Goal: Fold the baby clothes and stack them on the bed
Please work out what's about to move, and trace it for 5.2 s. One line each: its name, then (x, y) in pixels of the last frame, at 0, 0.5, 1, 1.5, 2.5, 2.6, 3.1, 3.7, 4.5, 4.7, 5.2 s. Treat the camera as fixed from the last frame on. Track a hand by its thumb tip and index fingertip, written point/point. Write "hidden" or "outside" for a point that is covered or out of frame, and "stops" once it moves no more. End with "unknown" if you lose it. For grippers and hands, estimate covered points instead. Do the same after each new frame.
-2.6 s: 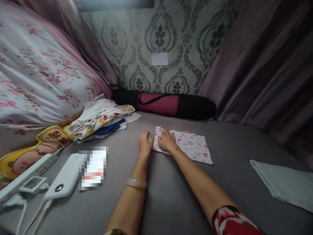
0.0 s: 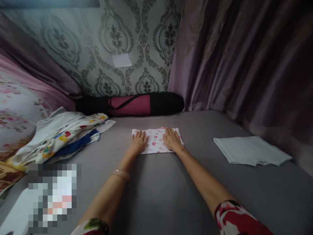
pink patterned baby shirt: (157, 140) (157, 140) (157, 140) (157, 140) (162, 154) (162, 158) (161, 161) stops
left hand: (147, 137)/(144, 132) (142, 139)/(140, 134) (140, 132)/(143, 131) (141, 134)/(141, 133) (136, 163)/(140, 162) (134, 172)/(141, 171) (146, 164)/(150, 156) (159, 156)/(157, 147) (151, 156)/(147, 147) (148, 156)/(145, 147) (143, 156)/(140, 148)
right hand: (165, 135)/(167, 129) (171, 135)/(175, 129) (174, 130)/(173, 129) (174, 129)/(172, 127) (192, 159)/(186, 157) (194, 169)/(187, 166) (176, 161)/(171, 154) (162, 157)/(160, 147) (172, 155)/(173, 145) (175, 152)/(175, 143) (176, 153)/(176, 144)

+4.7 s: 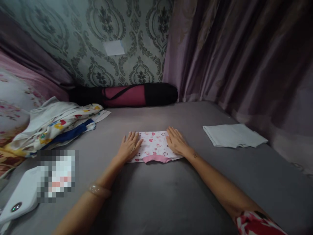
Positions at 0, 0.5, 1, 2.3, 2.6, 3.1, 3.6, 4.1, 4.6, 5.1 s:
left hand: (142, 140)/(140, 134) (137, 141)/(135, 134) (131, 137)/(133, 133) (126, 134)/(130, 132) (144, 139)/(144, 132) (143, 140)/(142, 134) (140, 142)/(137, 135) (128, 143)/(124, 146) (133, 146)/(127, 149) (135, 147)/(127, 149)
right hand: (167, 137)/(168, 130) (168, 138)/(169, 130) (153, 144)/(152, 136) (133, 139)/(133, 132) (149, 140)/(149, 132) (161, 138)/(164, 131) (170, 138)/(172, 131) (183, 141)/(183, 145) (178, 141)/(181, 144) (176, 140)/(181, 143)

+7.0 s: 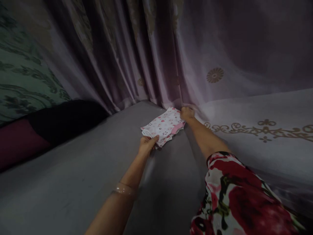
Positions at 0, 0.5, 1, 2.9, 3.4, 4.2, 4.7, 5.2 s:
pink patterned baby shirt: (164, 126) (110, 197) stops
white long-sleeved baby shirt: hidden hidden hidden hidden hidden hidden outside (80, 207)
right hand: (180, 111)/(181, 111) (171, 114)/(175, 112) (156, 124)/(157, 119) (58, 232)/(62, 209) (57, 233)/(60, 211) (47, 232)/(48, 219) (1, 222)/(11, 208) (109, 177)/(114, 172)

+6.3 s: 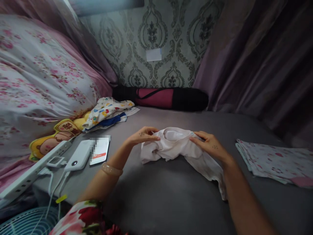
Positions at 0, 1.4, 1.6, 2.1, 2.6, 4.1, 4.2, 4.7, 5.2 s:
white long-sleeved baby shirt: (176, 145) (182, 109) (185, 105) (181, 120) (182, 105) (166, 170) (165, 171) (168, 156) (169, 155)
left hand: (161, 139)/(162, 136) (160, 81)/(158, 86) (164, 79)/(160, 84) (162, 80)/(158, 83) (160, 68)/(159, 74) (156, 125)/(155, 126) (157, 128)/(156, 130) (160, 120)/(158, 121) (163, 119)/(161, 121)
right hand: (191, 138)/(188, 134) (227, 86)/(222, 90) (226, 83)/(219, 88) (219, 87)/(216, 90) (228, 72)/(221, 80) (189, 129)/(190, 132) (186, 133)/(186, 135) (184, 125)/(185, 127) (181, 121)/(181, 123)

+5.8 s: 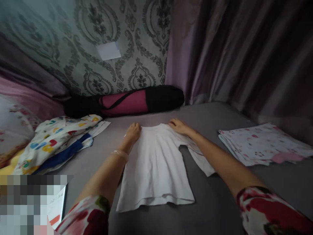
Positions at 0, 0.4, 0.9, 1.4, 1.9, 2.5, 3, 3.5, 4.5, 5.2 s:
white long-sleeved baby shirt: (156, 163) (157, 161) (155, 159) (154, 159) (155, 161) (155, 161) (155, 161) (155, 161) (155, 162) (159, 157)
left hand: (140, 128)/(139, 128) (165, 131)/(168, 129) (171, 133)/(174, 129) (176, 136)/(174, 129) (177, 136)/(175, 129) (185, 139)/(176, 127) (176, 135)/(176, 128) (185, 139)/(177, 128) (105, 178)/(100, 177) (78, 153)/(81, 149)
right hand: (169, 124)/(169, 124) (206, 152)/(211, 158) (222, 141)/(215, 138) (222, 142)/(213, 141) (219, 130)/(219, 130) (225, 138)/(221, 137) (175, 134)/(175, 128) (202, 141)/(203, 134) (146, 139)/(144, 134) (124, 138)/(128, 131)

